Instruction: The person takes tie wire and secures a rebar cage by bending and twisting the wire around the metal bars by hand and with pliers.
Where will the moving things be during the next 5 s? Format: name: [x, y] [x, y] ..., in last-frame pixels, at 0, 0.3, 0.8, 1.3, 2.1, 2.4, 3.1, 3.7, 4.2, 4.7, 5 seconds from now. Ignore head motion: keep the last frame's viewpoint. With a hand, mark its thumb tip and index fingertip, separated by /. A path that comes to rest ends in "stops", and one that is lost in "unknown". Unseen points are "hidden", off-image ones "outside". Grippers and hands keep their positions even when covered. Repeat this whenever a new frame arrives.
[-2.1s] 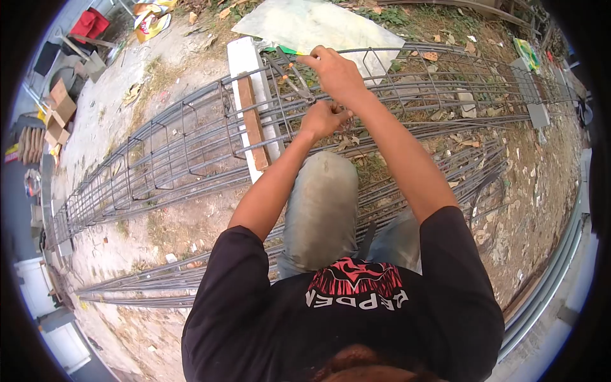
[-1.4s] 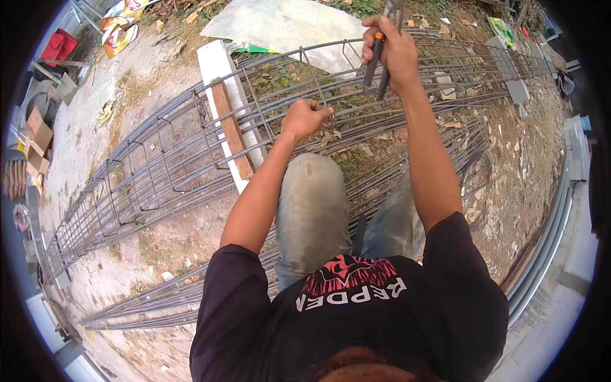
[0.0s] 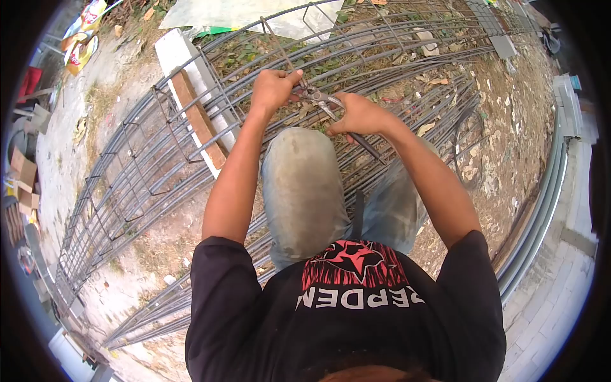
metal pliers with black and orange handles: [339, 117] [335, 103] [339, 105] [338, 111] [338, 108] [335, 110] [338, 118] [338, 103] [331, 116] [336, 115] [340, 114]
right hand: [336, 129]/[340, 111] [342, 116]/[349, 109] [350, 121]/[352, 102] [344, 131]/[346, 125] [358, 130]/[363, 111] [350, 123]/[358, 123] [353, 129]/[355, 115] [351, 118]/[359, 108] [335, 144]/[341, 141] [350, 128]/[354, 132] [348, 136]/[356, 129]

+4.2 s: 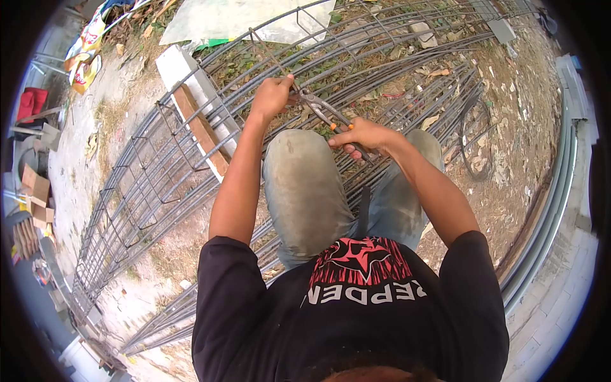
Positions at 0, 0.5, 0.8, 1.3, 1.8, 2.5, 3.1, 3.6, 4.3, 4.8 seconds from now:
metal pliers with black and orange handles: [329, 117] [334, 115] [338, 114] [351, 117] [394, 83] [398, 118] stops
short piece of thin tie wire: hidden hidden hidden hidden hidden hidden hidden hidden [334, 69] [329, 107]
left hand: [291, 75]/[292, 87] [290, 76]/[292, 92] [289, 77]/[290, 95] [288, 79]/[288, 89] [436, 118]/[420, 114] [322, 114]/[323, 119] [328, 140]/[322, 135] [346, 149]/[342, 144] [333, 77]/[319, 86] [325, 122]/[314, 115]
right hand: [331, 144]/[338, 140] [344, 127]/[350, 131] [343, 135]/[352, 128] [368, 133]/[363, 122] [425, 117]/[418, 96] [366, 112]/[371, 100] [338, 133]/[338, 142] [349, 135]/[343, 142] [426, 70]/[434, 29] [334, 114]/[331, 99]

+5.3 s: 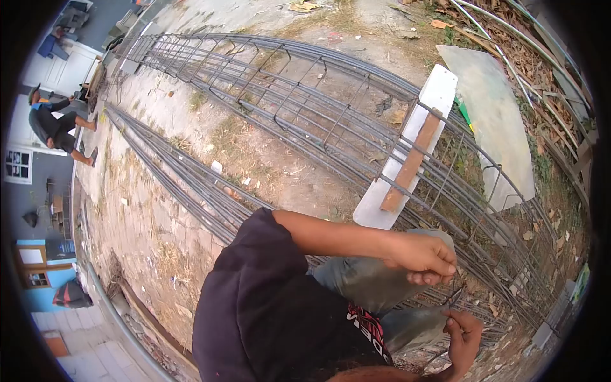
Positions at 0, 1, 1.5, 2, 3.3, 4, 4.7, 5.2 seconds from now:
short piece of thin tie wire: [453, 289] [450, 172] [446, 161] [446, 164] [452, 171] [452, 172] [443, 163] [454, 165]
left hand: [453, 273]/[440, 286] [460, 158]/[447, 149] [451, 166]/[436, 161] [453, 165]/[447, 159] [450, 168]/[446, 165] [450, 171]/[446, 166] [449, 170]/[448, 166] [454, 169]/[444, 164]
right hand: [448, 319]/[449, 312] [460, 210]/[461, 204] [447, 186]/[456, 175] [450, 185]/[452, 175] [439, 198]/[456, 179] [447, 193]/[452, 188] [455, 180]/[461, 181] [501, 215]/[506, 214]

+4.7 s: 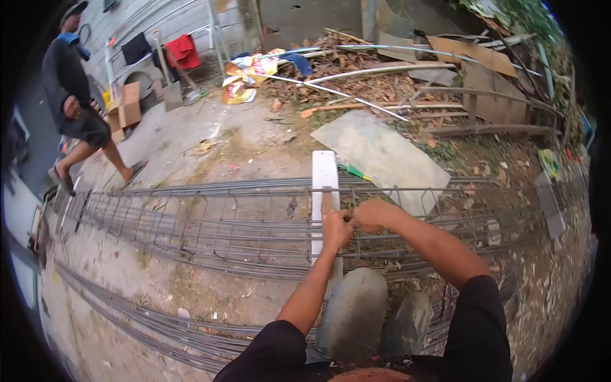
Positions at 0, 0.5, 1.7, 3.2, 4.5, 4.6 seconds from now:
metal pliers with black and orange handles: hidden hidden [446, 291] [373, 213] [362, 207] [362, 201]
short piece of thin tie wire: [350, 219] [354, 214] [356, 231] [354, 219] [348, 219] [348, 218]
left hand: [353, 219]/[351, 217] [357, 216]/[349, 218] [347, 232]/[347, 216] [357, 242]/[338, 216] stops
right hand: [361, 222]/[367, 219] [391, 215]/[395, 211] [444, 298]/[450, 298] [386, 208]/[386, 204] [374, 199]/[370, 196] [376, 201]/[374, 194]

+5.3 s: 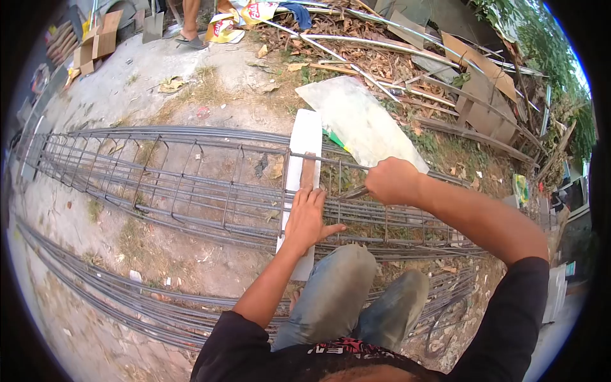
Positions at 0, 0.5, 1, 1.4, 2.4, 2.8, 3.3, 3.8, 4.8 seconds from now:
metal pliers with black and orange handles: [361, 191] [371, 169] [377, 192] [381, 206] [422, 272] [454, 227] [458, 231] stops
short piece of thin tie wire: hidden hidden hidden hidden [353, 164] [387, 177] [476, 258] [457, 266] [422, 278]
left hand: [342, 227]/[324, 193] [344, 228]/[323, 193] [343, 227]/[327, 193] [342, 226]/[326, 193] [357, 175]/[358, 182] [393, 184]/[398, 201] [474, 266]/[462, 285] [458, 264]/[453, 258] [384, 192]/[369, 191]
right hand: [376, 193]/[381, 186] [370, 189]/[369, 179] [371, 188]/[372, 183] [383, 210]/[395, 211] [420, 280]/[409, 258] [448, 228]/[456, 219] [483, 256]/[474, 250] [461, 270]/[454, 271] [426, 284]/[421, 280]

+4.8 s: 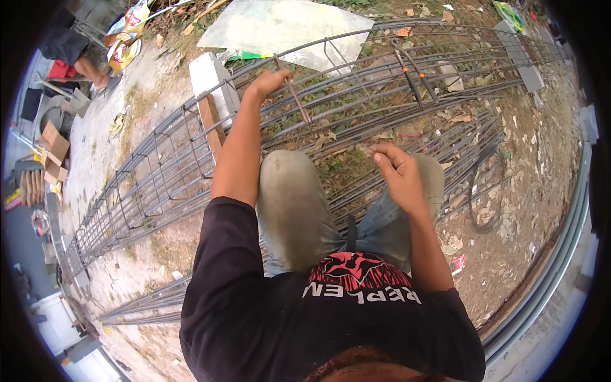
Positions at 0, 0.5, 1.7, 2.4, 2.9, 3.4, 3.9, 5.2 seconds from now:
metal pliers with black and orange handles: [412, 74] [412, 74] [412, 74] [412, 74] [412, 74] [412, 74] [412, 74] [334, 54]
short piece of thin tie wire: [367, 148] [345, 121] [291, 74] [294, 84] [298, 87] [282, 75] [289, 80] [298, 89]
left hand: [292, 73]/[286, 81] [292, 70]/[277, 81] [290, 80]/[285, 87] [289, 90]/[284, 89] [288, 89]/[284, 87] [286, 90]/[285, 86] [286, 90]/[284, 86] [283, 93]/[274, 53]
right hand: [375, 155]/[369, 151] [347, 126]/[349, 127] [299, 76]/[300, 74] [296, 81]/[297, 82] [307, 95]/[307, 91] [282, 75]/[282, 71] [285, 77]/[292, 75] [360, 54]/[352, 51]

